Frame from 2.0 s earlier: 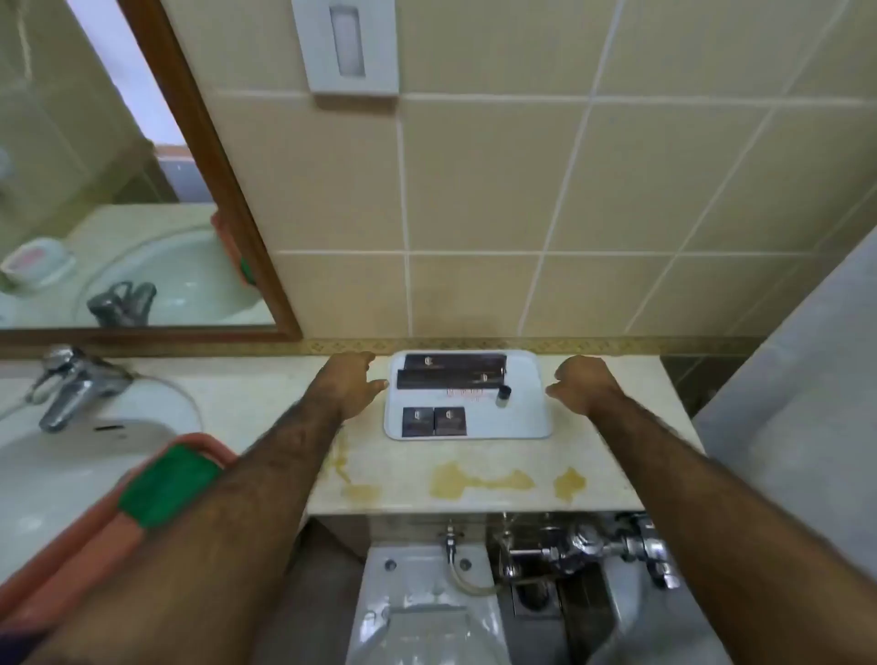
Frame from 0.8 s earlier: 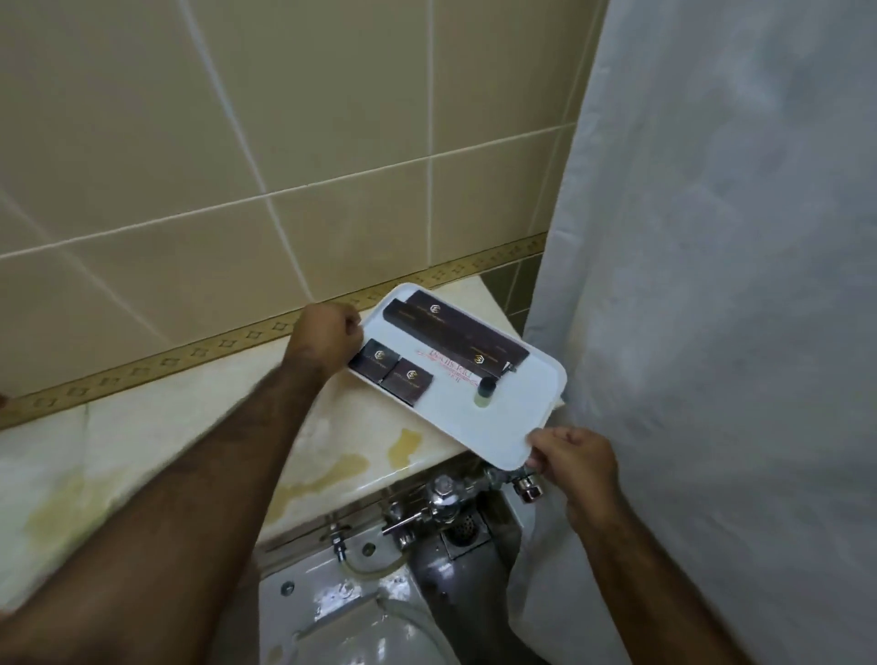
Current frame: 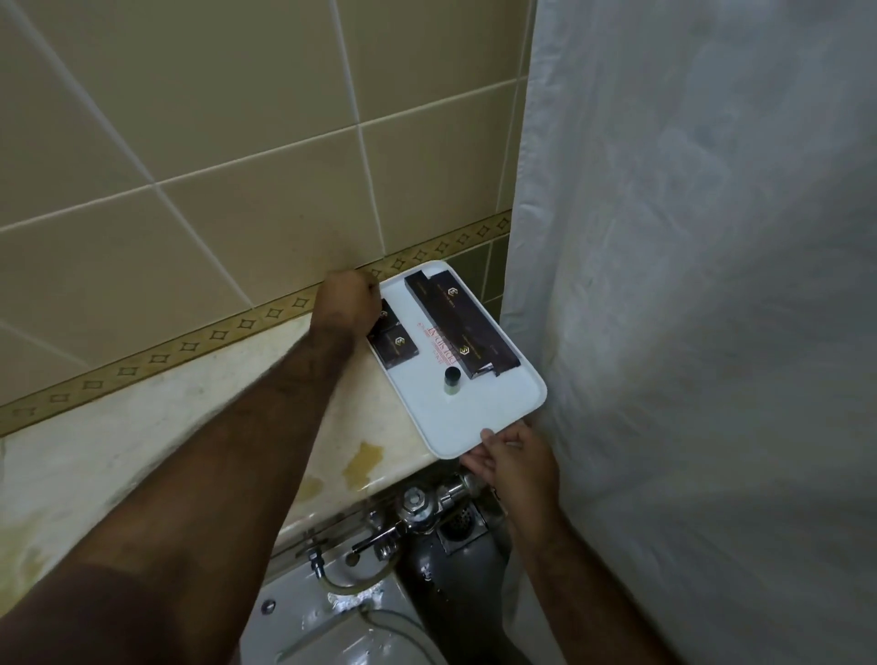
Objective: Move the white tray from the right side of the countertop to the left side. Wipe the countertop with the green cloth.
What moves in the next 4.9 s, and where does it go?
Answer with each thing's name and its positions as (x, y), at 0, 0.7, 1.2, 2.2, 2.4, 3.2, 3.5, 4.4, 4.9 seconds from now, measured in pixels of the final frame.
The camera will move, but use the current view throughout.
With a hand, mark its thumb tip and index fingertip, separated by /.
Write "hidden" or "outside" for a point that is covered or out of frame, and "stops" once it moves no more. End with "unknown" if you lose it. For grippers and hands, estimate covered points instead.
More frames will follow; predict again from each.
white tray with toiletries: (451, 357) (440, 341) stops
green cloth: outside outside outside outside outside (57, 572) (57, 497) (53, 586) (57, 577)
left hand: (367, 287)/(370, 296) (61, 456)/(2, 396) outside outside outside (118, 559)/(99, 509) (101, 469)/(67, 437) (104, 564)/(63, 540) (104, 557)/(54, 545)
right hand: (480, 439)/(481, 446) (131, 444)/(165, 338) outside outside outside (174, 425)/(170, 389) stops

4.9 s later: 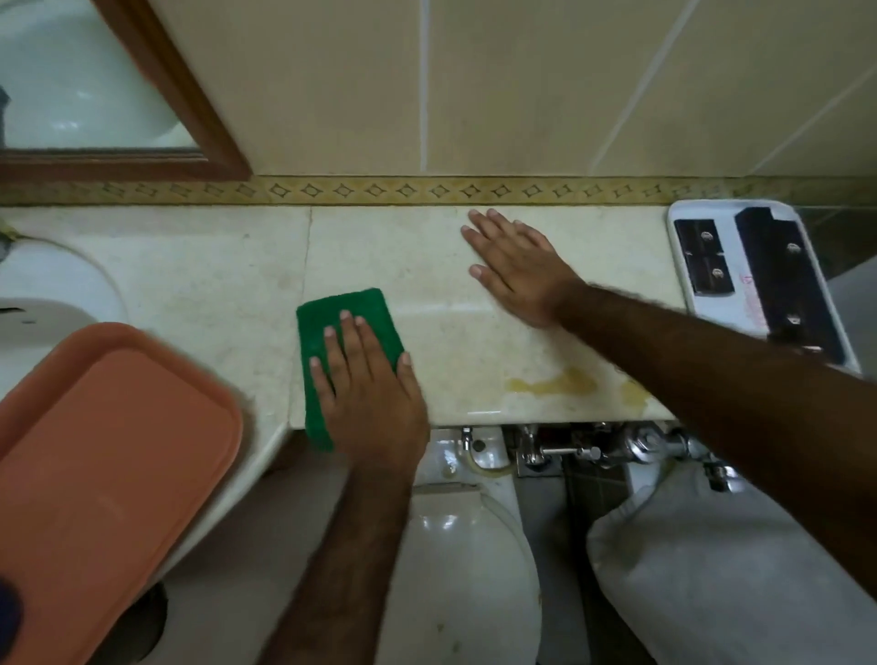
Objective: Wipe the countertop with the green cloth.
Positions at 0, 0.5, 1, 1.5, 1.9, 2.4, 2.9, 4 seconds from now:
green cloth: (351, 357) (509, 373) (516, 359) (574, 328) (610, 373) (627, 372) (593, 347) (483, 362)
left hand: (395, 358)/(349, 327) (419, 315)/(404, 278) (400, 313)/(370, 272) stops
right hand: (475, 266)/(467, 226) (487, 304)/(486, 275) (451, 362)/(512, 302) (536, 319)/(572, 266) (577, 358)/(637, 328) (597, 358)/(658, 341) (561, 331)/(602, 291) (484, 370)/(501, 319)

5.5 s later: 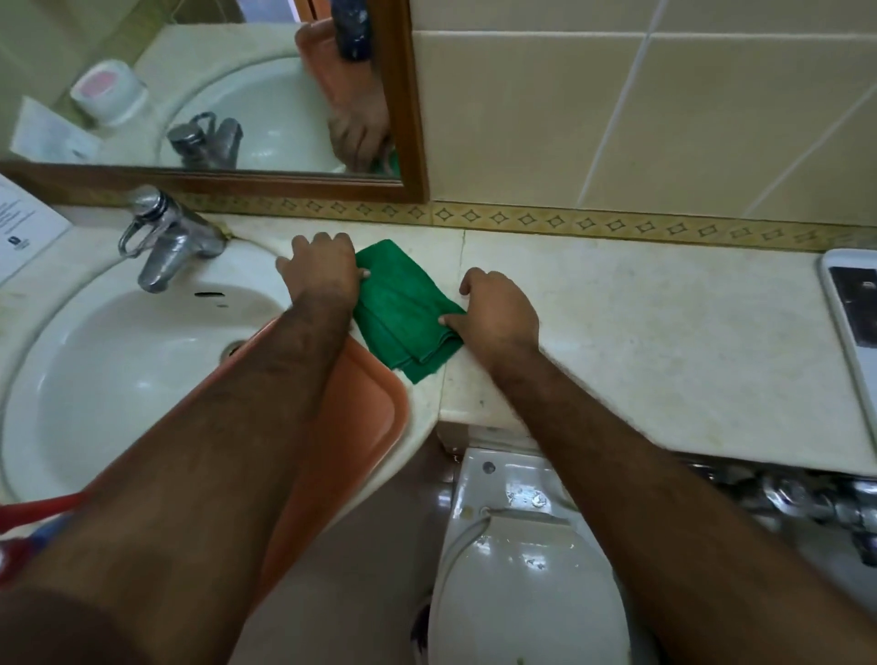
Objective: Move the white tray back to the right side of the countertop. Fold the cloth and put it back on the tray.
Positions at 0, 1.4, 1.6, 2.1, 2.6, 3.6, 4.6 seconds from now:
white tray with toiletries: (856, 329) (869, 362) (869, 378) (745, 336) (607, 302) (612, 295) (612, 295)
green cloth: (403, 310) (353, 310) (353, 310) (353, 310) (353, 310) (391, 311) (342, 358)
left hand: (362, 271)/(339, 256) (840, 255)/(822, 253) (823, 270)/(805, 271) (642, 307)/(637, 302) (502, 327)/(501, 328) (355, 260)/(331, 260) (234, 335)/(227, 324)
right hand: (441, 314)/(465, 294) outside outside outside (743, 329)/(732, 335) (438, 315)/(447, 307) (361, 385)/(375, 387)

